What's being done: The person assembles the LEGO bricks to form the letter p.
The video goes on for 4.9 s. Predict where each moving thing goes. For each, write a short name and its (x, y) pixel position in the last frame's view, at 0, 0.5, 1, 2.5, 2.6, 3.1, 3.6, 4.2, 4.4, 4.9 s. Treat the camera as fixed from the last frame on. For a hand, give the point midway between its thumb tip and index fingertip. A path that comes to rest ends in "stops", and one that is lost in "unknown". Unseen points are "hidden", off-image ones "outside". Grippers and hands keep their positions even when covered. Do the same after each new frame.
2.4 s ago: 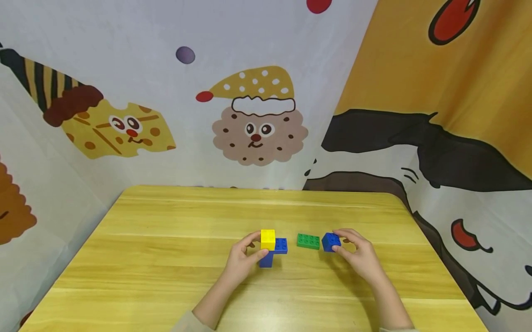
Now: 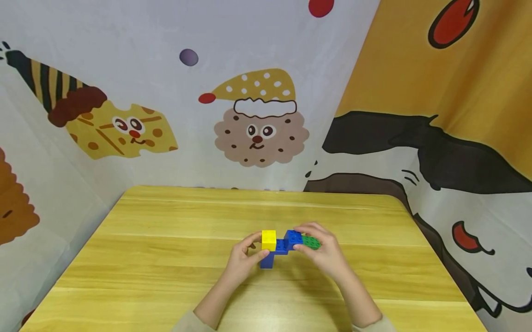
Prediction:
right hand: (295, 240) (291, 241) (289, 241) (306, 237) (307, 237) (311, 238) (311, 240) stops

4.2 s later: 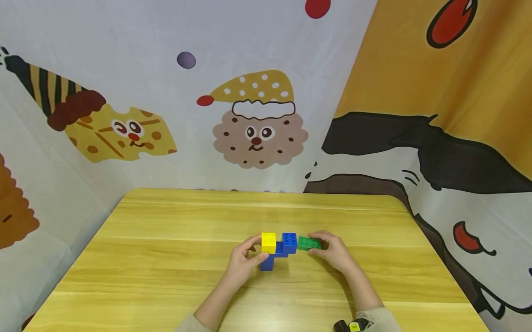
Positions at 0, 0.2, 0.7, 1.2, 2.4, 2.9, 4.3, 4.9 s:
green rectangular LEGO brick: (309, 243) (309, 243) (311, 243) (312, 240) (313, 226) (307, 224) (281, 233) (277, 236)
right hand: (310, 244) (310, 244) (310, 244) (312, 241) (314, 227) (309, 226) (281, 234) (277, 237)

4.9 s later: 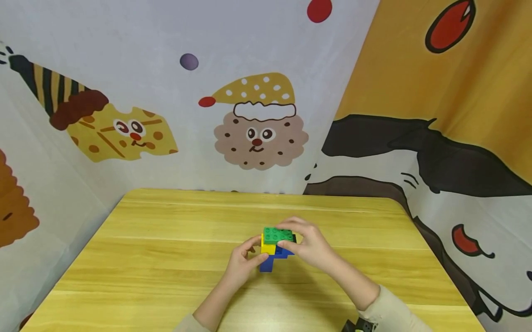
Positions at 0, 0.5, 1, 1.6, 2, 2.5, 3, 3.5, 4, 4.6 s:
blue square LEGO brick: (288, 252) (287, 252) (289, 252) (290, 253) (290, 253) (293, 242) stops
right hand: (277, 237) (274, 238) (275, 240) (275, 240) (274, 241) (279, 240) (293, 242) (294, 245) (295, 245) (295, 240)

